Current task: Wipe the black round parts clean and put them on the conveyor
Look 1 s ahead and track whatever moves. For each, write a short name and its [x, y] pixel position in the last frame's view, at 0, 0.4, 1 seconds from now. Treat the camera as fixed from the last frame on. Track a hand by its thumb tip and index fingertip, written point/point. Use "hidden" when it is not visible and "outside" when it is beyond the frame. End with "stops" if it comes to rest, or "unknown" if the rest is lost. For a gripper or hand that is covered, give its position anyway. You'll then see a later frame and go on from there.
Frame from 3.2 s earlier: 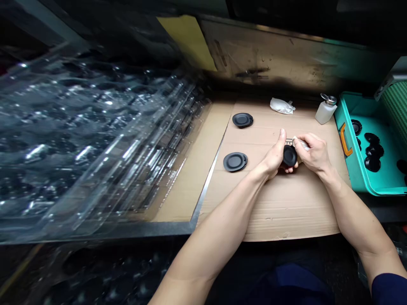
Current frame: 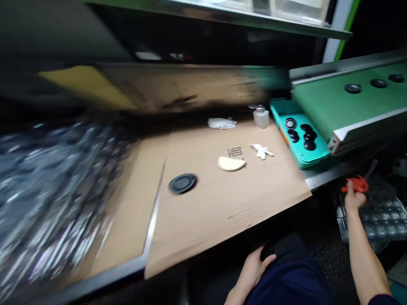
orange-handled scissors: [358, 184] [289, 255] [278, 243]
left hand: [275, 255]/[275, 240] [256, 224]/[260, 222] [267, 235]/[261, 224]
right hand: [352, 183]/[349, 186] [289, 266]/[289, 264] [278, 249]/[287, 248]

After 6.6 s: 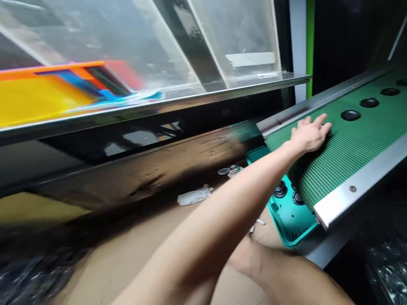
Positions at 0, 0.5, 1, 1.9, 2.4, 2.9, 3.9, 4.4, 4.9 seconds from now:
black round part: [280, 156] [224, 187] [176, 248] [176, 243] [176, 244] [183, 236] [184, 241] [178, 247] [189, 248]
cream half-round sponge: [172, 268] [165, 264] [157, 260] [150, 248] [151, 268] [146, 274] [194, 230] [203, 267] [203, 267]
small white wiping cloth: [258, 224] [258, 224] [258, 224] [258, 224] [258, 224] [258, 224] [258, 224] [238, 211] [186, 214]
left hand: [333, 128]/[329, 123] [237, 182]/[238, 170] [174, 237]/[183, 226] [176, 232]/[183, 229] [176, 233]/[181, 229] [179, 232]/[192, 224] [167, 235]/[191, 222] [158, 244]/[190, 228] [176, 233]/[202, 229]

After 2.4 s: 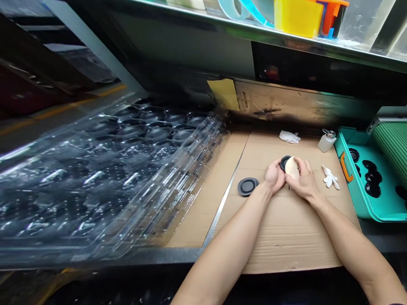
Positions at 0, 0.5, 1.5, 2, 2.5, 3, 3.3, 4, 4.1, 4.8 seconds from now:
black round part: [285, 163] [289, 161] [286, 165] [282, 165] [288, 171] [298, 175] [293, 171] [297, 178] stops
cream half-round sponge: [292, 168] [292, 169] [308, 162] [312, 188] stops
small white wiping cloth: [330, 178] [330, 178] [330, 178] [323, 169] [315, 149] [332, 132] [326, 126] [315, 148] [313, 152] [302, 174]
left hand: [282, 157]/[290, 156] [284, 157]/[294, 157] [279, 154]/[290, 155] [271, 156]/[290, 159] [283, 156]/[297, 164] [295, 158]/[302, 170] [289, 153]/[299, 166] [299, 159]/[302, 179] [300, 160]/[302, 181] [302, 162]/[303, 182]
right hand: [289, 174]/[294, 157] [292, 167]/[289, 162] [308, 160]/[308, 157] [323, 167]/[324, 168] [319, 150]/[315, 147] [335, 132]/[334, 131] [326, 126]/[327, 127] [302, 173]/[303, 179] [303, 174]/[303, 179] [304, 176]/[303, 181]

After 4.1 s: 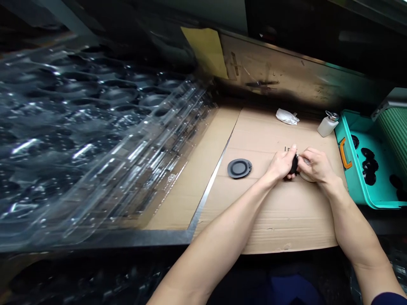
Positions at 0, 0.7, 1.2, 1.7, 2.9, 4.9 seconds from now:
black round part: [294, 164] [295, 165] [286, 156] [289, 151] [237, 168] [232, 172]
small white wiping cloth: [315, 134] [301, 159] [309, 149] [318, 147] [322, 153] hidden
left hand: [299, 143]/[300, 166] [302, 145]/[300, 168] [282, 139]/[294, 154] [293, 140]/[292, 142] [240, 151]/[232, 162] [294, 163]/[293, 145]
right hand: [301, 159]/[300, 164] [302, 162]/[300, 166] [309, 151]/[307, 154] [318, 147]/[316, 149] [316, 149]/[314, 150] [316, 153]/[315, 153]

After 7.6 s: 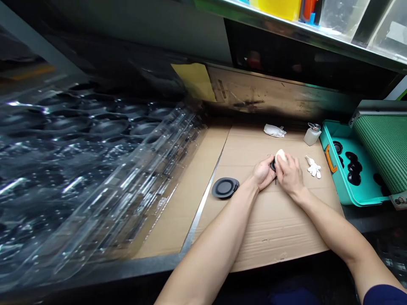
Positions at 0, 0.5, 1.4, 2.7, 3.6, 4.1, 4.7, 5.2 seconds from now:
black round part: [273, 164] [266, 161] [268, 161] [281, 167] [287, 164] [279, 160] [276, 159] [275, 158]
cream half-round sponge: [280, 157] [284, 166] [298, 173] stops
small white wiping cloth: [314, 167] [314, 167] [295, 156] [290, 159] [318, 127] [278, 152] [279, 161] [279, 163]
left hand: [273, 156]/[281, 156] [257, 151]/[272, 152] [258, 151]/[274, 154] [272, 154]/[287, 160] [278, 152]/[289, 156] [266, 150]/[281, 154] [272, 151]/[282, 158] [270, 153]/[282, 156]
right hand: [276, 165]/[276, 157] [284, 169]/[284, 163] [298, 159]/[296, 157] [291, 158]/[288, 161] [320, 128]/[318, 128] [281, 150]/[281, 152] [278, 158]/[276, 159] [276, 163]/[273, 163]

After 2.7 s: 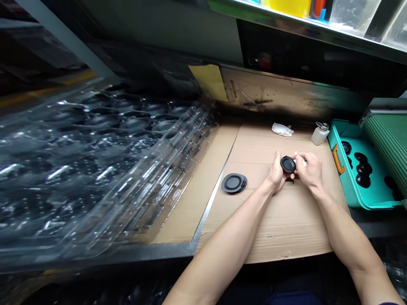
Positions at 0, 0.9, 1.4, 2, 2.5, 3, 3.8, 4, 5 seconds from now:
black round part: [288, 164] [293, 162] [284, 157] [283, 156] [282, 155] [282, 162] [279, 158] [279, 158] [285, 161]
small white wiping cloth: [298, 157] [327, 125] [284, 149] [286, 158] [286, 160] [288, 161] [310, 152] [310, 152] [291, 159]
left hand: [279, 151]/[294, 158] [286, 150]/[296, 153] [274, 147]/[288, 152] [280, 148]/[290, 155] [278, 150]/[289, 153] [279, 150]/[288, 155] [269, 148]/[286, 152] [269, 146]/[286, 150] [283, 150]/[294, 153]
right hand: [298, 156]/[295, 158] [329, 127]/[326, 126] [288, 147]/[288, 150] [285, 155]/[283, 156] [283, 160]/[280, 160] [283, 159]/[282, 161] [308, 149]/[307, 154] [308, 149]/[307, 153] [288, 158]/[285, 159]

